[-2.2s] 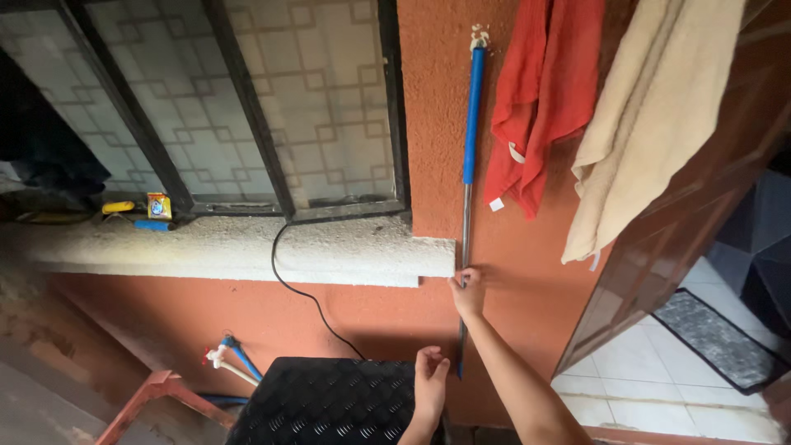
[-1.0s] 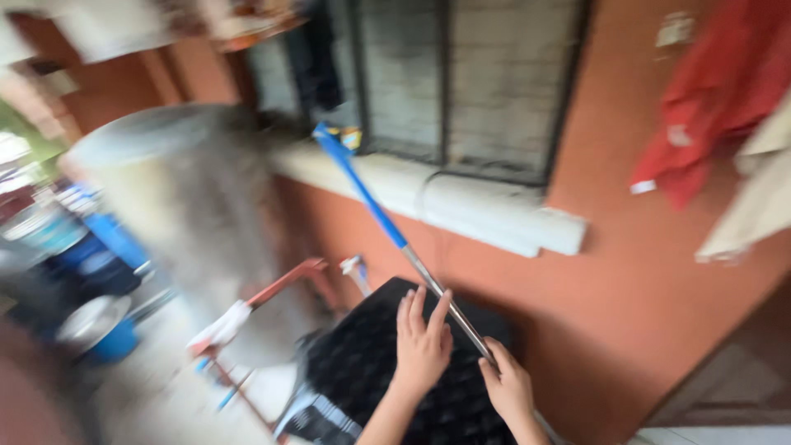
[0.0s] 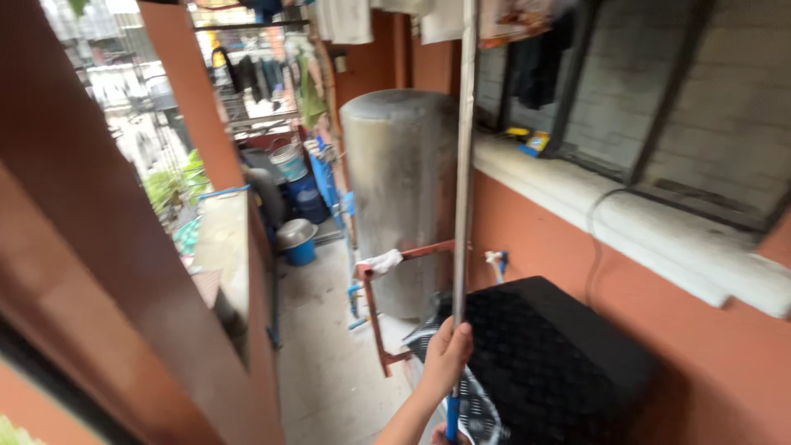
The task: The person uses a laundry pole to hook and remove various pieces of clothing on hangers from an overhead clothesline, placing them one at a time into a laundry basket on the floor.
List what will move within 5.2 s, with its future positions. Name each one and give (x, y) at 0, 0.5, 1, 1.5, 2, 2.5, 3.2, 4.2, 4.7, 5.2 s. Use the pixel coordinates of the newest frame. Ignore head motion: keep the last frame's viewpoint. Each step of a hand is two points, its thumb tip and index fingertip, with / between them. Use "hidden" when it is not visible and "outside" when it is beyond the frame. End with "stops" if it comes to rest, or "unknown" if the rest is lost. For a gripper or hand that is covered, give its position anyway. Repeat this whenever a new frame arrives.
metal laundry pole with blue grip: (463, 185) (558, 137) (479, 20) (464, 33) (489, 45) (510, 45) outside outside outside outside
left hand: (464, 325)/(468, 336) (525, 275)/(517, 253) (456, 244)/(446, 225) (419, 228)/(412, 209) (445, 208)/(437, 190) (477, 208)/(464, 192) (456, 203)/(443, 187) (457, 213)/(447, 199) (449, 216)/(439, 204) (442, 219)/(433, 209)
right hand: (420, 405)/(424, 399) (561, 325)/(548, 295) (494, 121)/(485, 96) (475, 144)/(468, 120) (497, 130)/(492, 106) (518, 121)/(510, 97) (519, 1)/outside (556, 24)/outside (543, 42)/(562, 16) (556, 10)/outside

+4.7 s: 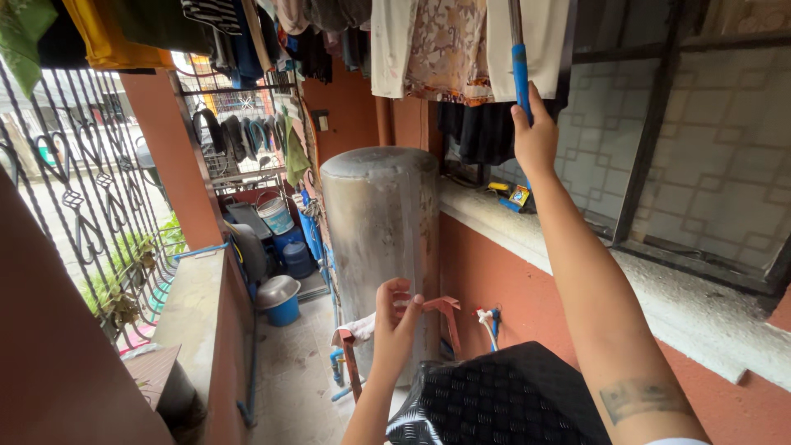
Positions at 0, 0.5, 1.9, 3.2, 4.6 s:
metal laundry pole with blue grip: (519, 56) (530, 38) (616, 428) outside (514, 49)
white printed pants on teal hanger: (531, 47) (561, 42) (698, 371) outside (495, 386)
left hand: (418, 299)/(408, 284) (411, 301)/(401, 289) (539, 428)/(533, 384) outside (431, 204)/(427, 189)
right hand: (514, 107)/(531, 81) (525, 75)/(542, 50) outside outside (511, 86)/(521, 65)

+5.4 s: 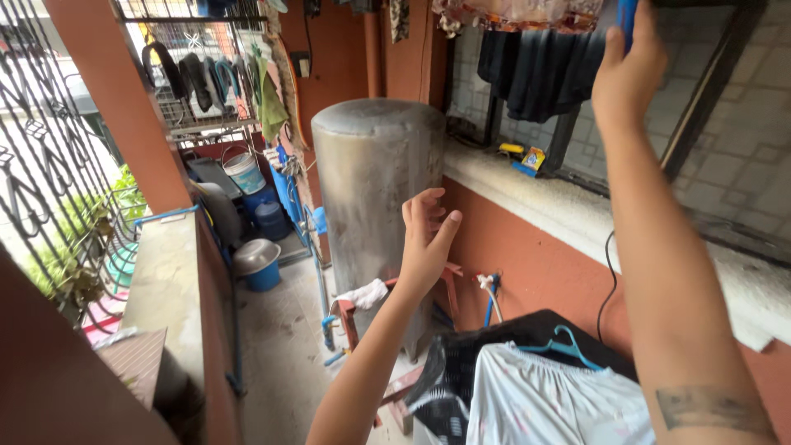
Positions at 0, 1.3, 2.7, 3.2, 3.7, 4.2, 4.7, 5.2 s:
metal laundry pole with blue grip: (627, 19) outside outside outside (560, 287) (626, 74) outside outside
white floral shirt on black hanger: (525, 12) outside outside (568, 318) stops
left hand: (458, 214)/(442, 189) (747, 313)/(671, 279) outside outside (594, 406)/(589, 398) (559, 232)/(535, 191) (536, 178)/(525, 148) (543, 178)/(533, 151)
right hand: (615, 34)/outside outside outside outside outside (616, 154)/(640, 121) (638, 35)/(657, 1) (634, 31)/outside

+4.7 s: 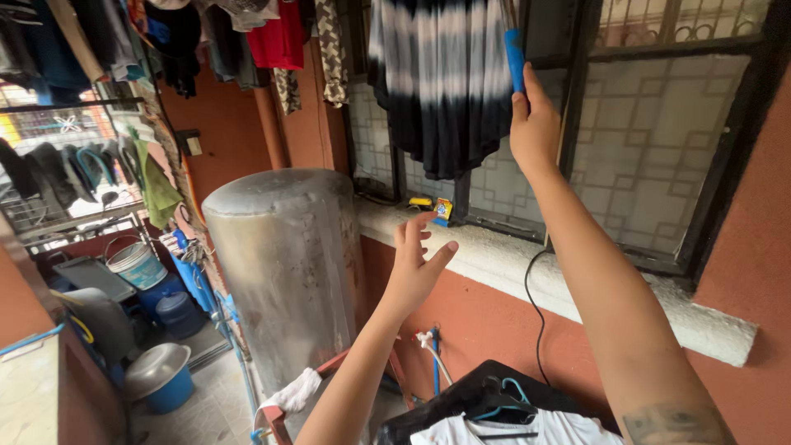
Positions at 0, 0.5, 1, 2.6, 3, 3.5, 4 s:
metal laundry pole with blue grip: (513, 49) (510, 56) (519, 34) outside outside outside (505, 424)
blue tie-dye dress on green hanger: (442, 77) (442, 77) (435, 64) outside outside outside outside
left hand: (454, 247)/(437, 216) (461, 245)/(445, 216) (448, 249)/(432, 220) outside outside outside outside
right hand: (518, 97)/(528, 67) (513, 93)/(525, 66) (519, 59)/(532, 31) outside outside outside outside

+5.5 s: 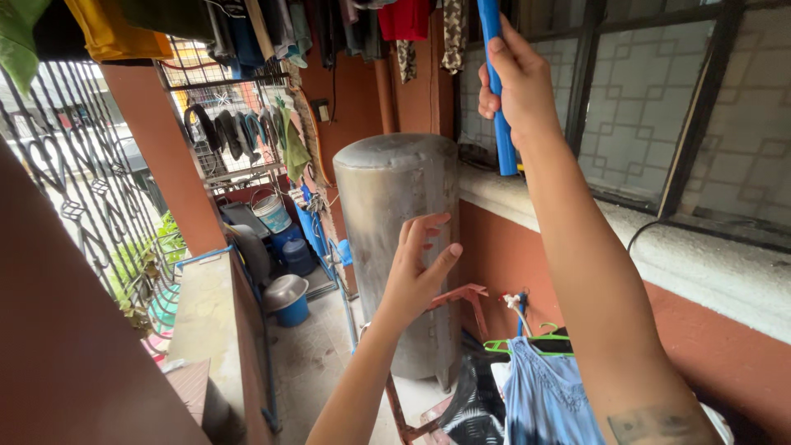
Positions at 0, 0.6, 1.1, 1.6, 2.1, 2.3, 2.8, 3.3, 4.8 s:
metal laundry pole with blue grip: (492, 37) (485, 33) (470, 49) (461, 25) (454, 47) (454, 36) (466, 37) (517, 32) outside
left hand: (458, 249)/(445, 219) (449, 243)/(436, 218) (439, 240)/(425, 218) (439, 238)/(426, 217) (436, 237)/(423, 218) (433, 239)/(420, 220) (427, 245)/(414, 227) (425, 259)/(415, 239) outside
right hand: (492, 43)/(490, 11) (480, 58)/(487, 22) (469, 93)/(479, 59) (457, 52)/(469, 19) (453, 84)/(465, 52) (450, 67)/(463, 34) (461, 70)/(477, 39) (508, 31)/(521, 5) outside

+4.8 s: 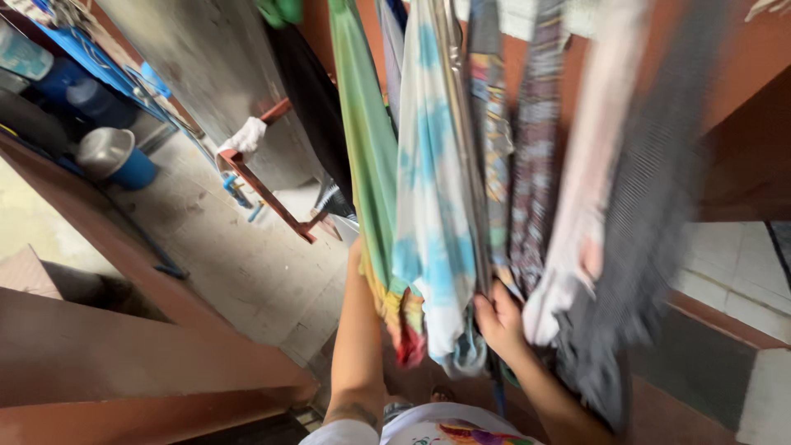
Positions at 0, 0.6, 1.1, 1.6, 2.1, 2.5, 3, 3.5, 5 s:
metal laundry pole with blue grip: (472, 198) (441, 241) (300, 128) (85, 84) outside outside outside outside outside
green clip hanger with assorted clothes: (476, 173) (414, 198) (374, 203) (374, 203) (374, 203) hidden hidden hidden hidden
left hand: (391, 219)/(390, 212) (410, 237)/(395, 223) (311, 200)/(314, 207) (149, 135)/(154, 132) (81, 124)/(43, 122) outside outside (155, 33)/(130, 6) outside
right hand: (476, 296)/(475, 288) (437, 265)/(446, 269) (323, 242)/(327, 242) (243, 242)/(256, 247) (157, 171)/(153, 164) (45, 104)/(35, 84) outside (183, 105)/(183, 100) outside

